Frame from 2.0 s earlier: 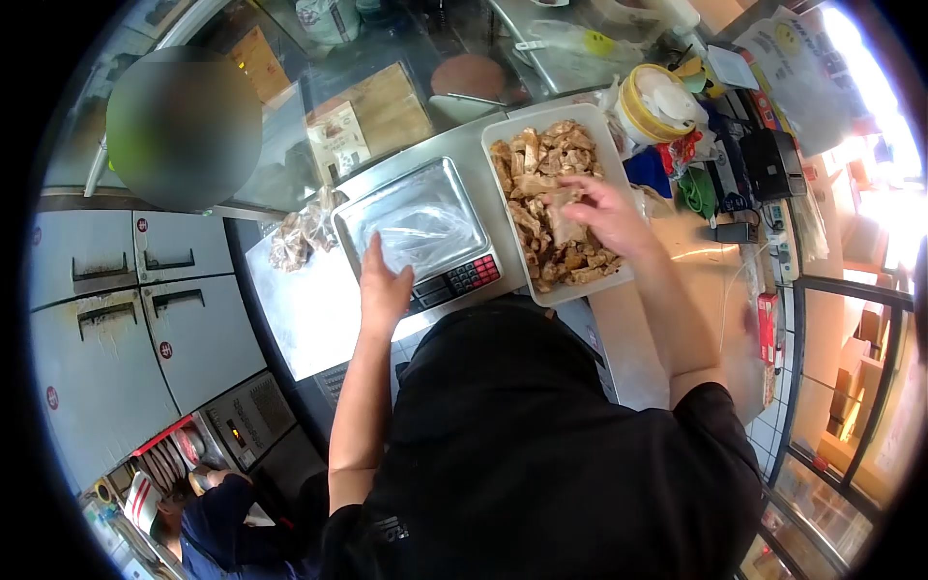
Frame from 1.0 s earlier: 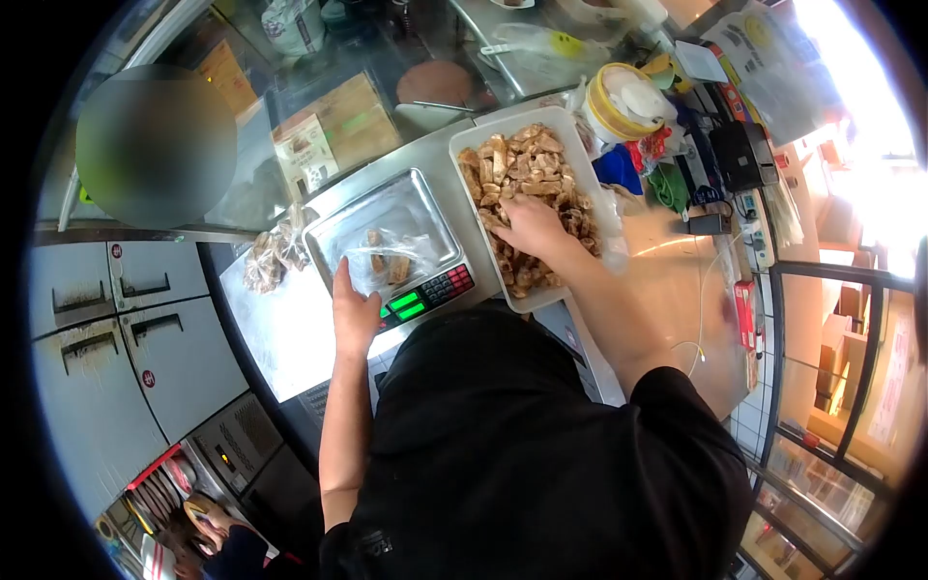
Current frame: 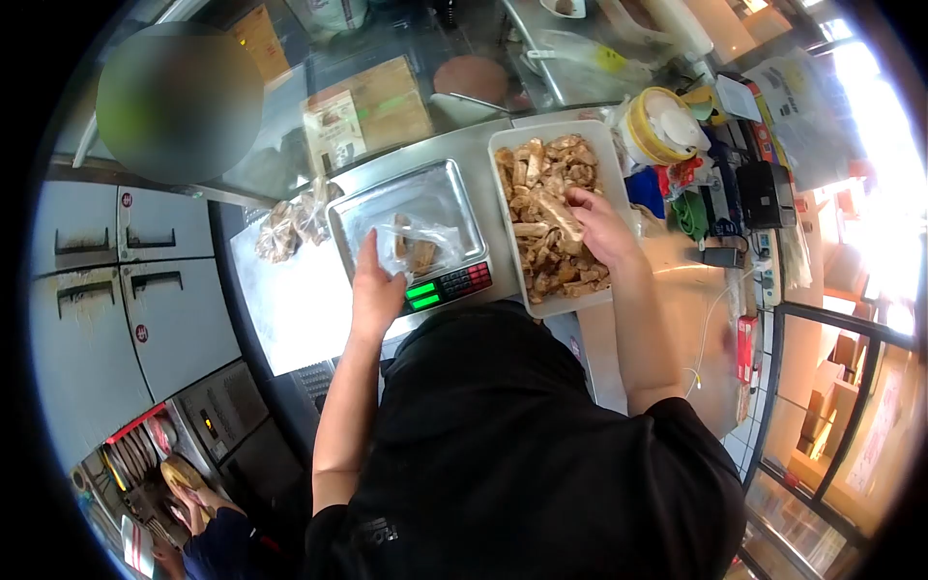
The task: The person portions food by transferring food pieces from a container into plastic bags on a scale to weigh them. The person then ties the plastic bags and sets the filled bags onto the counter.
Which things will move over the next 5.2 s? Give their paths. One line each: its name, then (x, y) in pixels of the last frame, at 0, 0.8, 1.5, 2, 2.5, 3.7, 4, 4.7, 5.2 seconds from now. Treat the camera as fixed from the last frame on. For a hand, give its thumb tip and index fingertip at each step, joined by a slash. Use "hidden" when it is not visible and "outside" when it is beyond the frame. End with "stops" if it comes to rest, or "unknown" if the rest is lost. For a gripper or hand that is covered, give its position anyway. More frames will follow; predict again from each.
long pale meat piece: (558, 215) (433, 227) (433, 227) (433, 227) (433, 227) (433, 227) (433, 227) hidden hidden
brown meat piece: hidden hidden hidden hidden hidden (556, 199) (557, 195) (420, 234) (418, 228)
left hand: (395, 278)/(372, 235) (383, 273)/(361, 231) (390, 269)/(356, 232) (388, 271)/(353, 238) stops
right hand: (562, 212)/(550, 195) (456, 241)/(454, 201) (628, 221)/(635, 201) (573, 236)/(564, 227) (593, 216)/(592, 208) (573, 216)/(564, 183) (572, 223)/(561, 186) (435, 249)/(419, 213) (562, 225)/(553, 205)

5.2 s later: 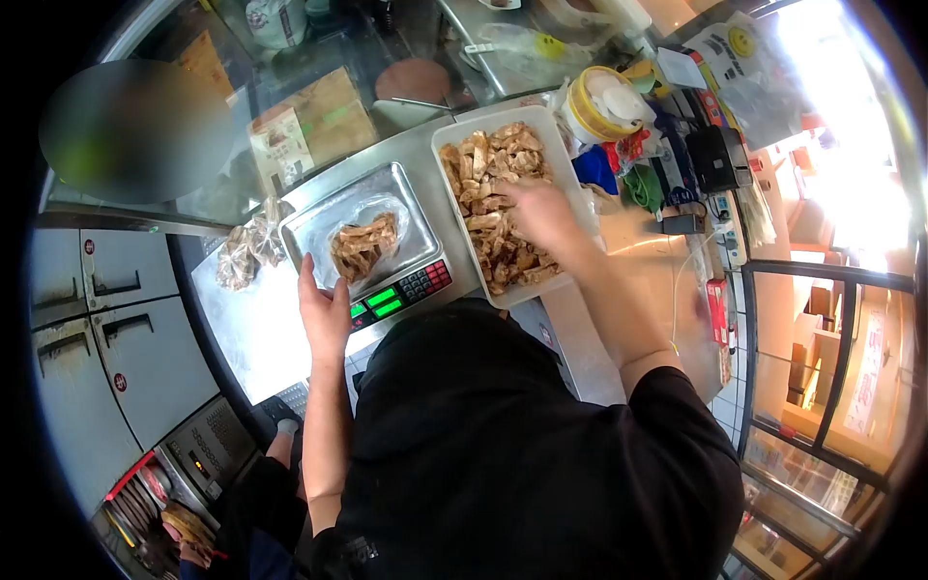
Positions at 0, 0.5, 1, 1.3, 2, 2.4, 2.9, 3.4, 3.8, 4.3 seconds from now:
brown meat piece: hidden hidden hidden (513, 209) (354, 238) (363, 235) (363, 235) (363, 235) (363, 235) hidden
pale rib piece: hidden hidden hidden hidden hidden hidden hidden (485, 248) (494, 211) (365, 235)
left hand: (340, 283)/(308, 258) (339, 278)/(306, 254) (336, 287)/(304, 262) (335, 290)/(301, 269) (330, 283)/(319, 280) (331, 279)/(308, 273) stops
right hand: (513, 212)/(502, 193) (542, 207)/(538, 196) (517, 234)/(516, 233) (525, 217)/(518, 207) (370, 269)/(359, 237) (416, 229)/(411, 192) (553, 202)/(546, 185) (491, 257)/(485, 247) (514, 220)/(510, 203) (384, 234)/(377, 218)

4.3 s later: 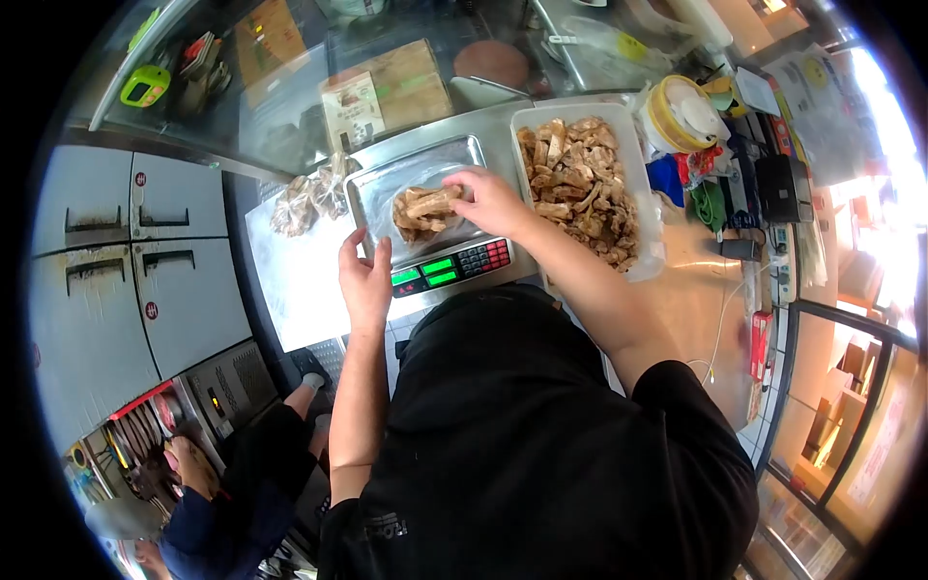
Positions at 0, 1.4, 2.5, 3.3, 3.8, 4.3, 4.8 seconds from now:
left hand: (386, 242)/(366, 233) (354, 220)/(361, 227) (364, 221)/(374, 212) (394, 221)/(401, 209) (424, 231)/(440, 231) (393, 222)/(413, 222) (411, 242)/(415, 246)
right hand: (453, 203)/(448, 186) (460, 166)/(458, 149) (444, 180)/(449, 154) (467, 226)/(460, 193) (435, 214)/(419, 189) (442, 250)/(410, 203) (453, 196)/(443, 174)

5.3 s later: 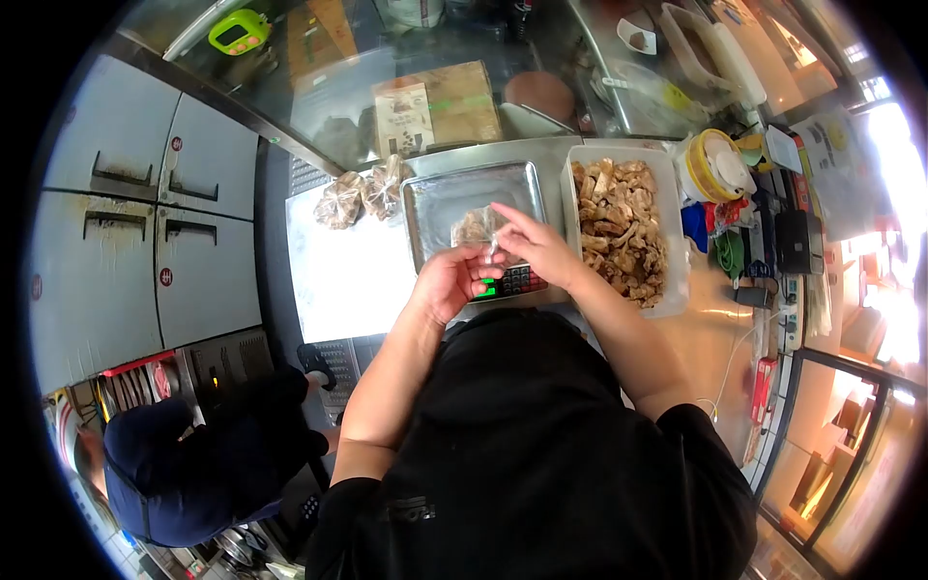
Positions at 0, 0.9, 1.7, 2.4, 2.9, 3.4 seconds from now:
clear plastic bag: (480, 235) (480, 231) (486, 235) (446, 233) (322, 261) (302, 226)
left hand: (475, 245)/(491, 246) (462, 246)/(476, 243) (458, 237)/(471, 232) (415, 242)/(416, 236) (300, 262)/(298, 265) (288, 233)/(287, 234)
right hand: (501, 243)/(492, 207) (494, 231)/(481, 231) (513, 258)/(507, 252) (545, 230)/(550, 205) (548, 229)/(552, 206) (544, 223)/(548, 222)

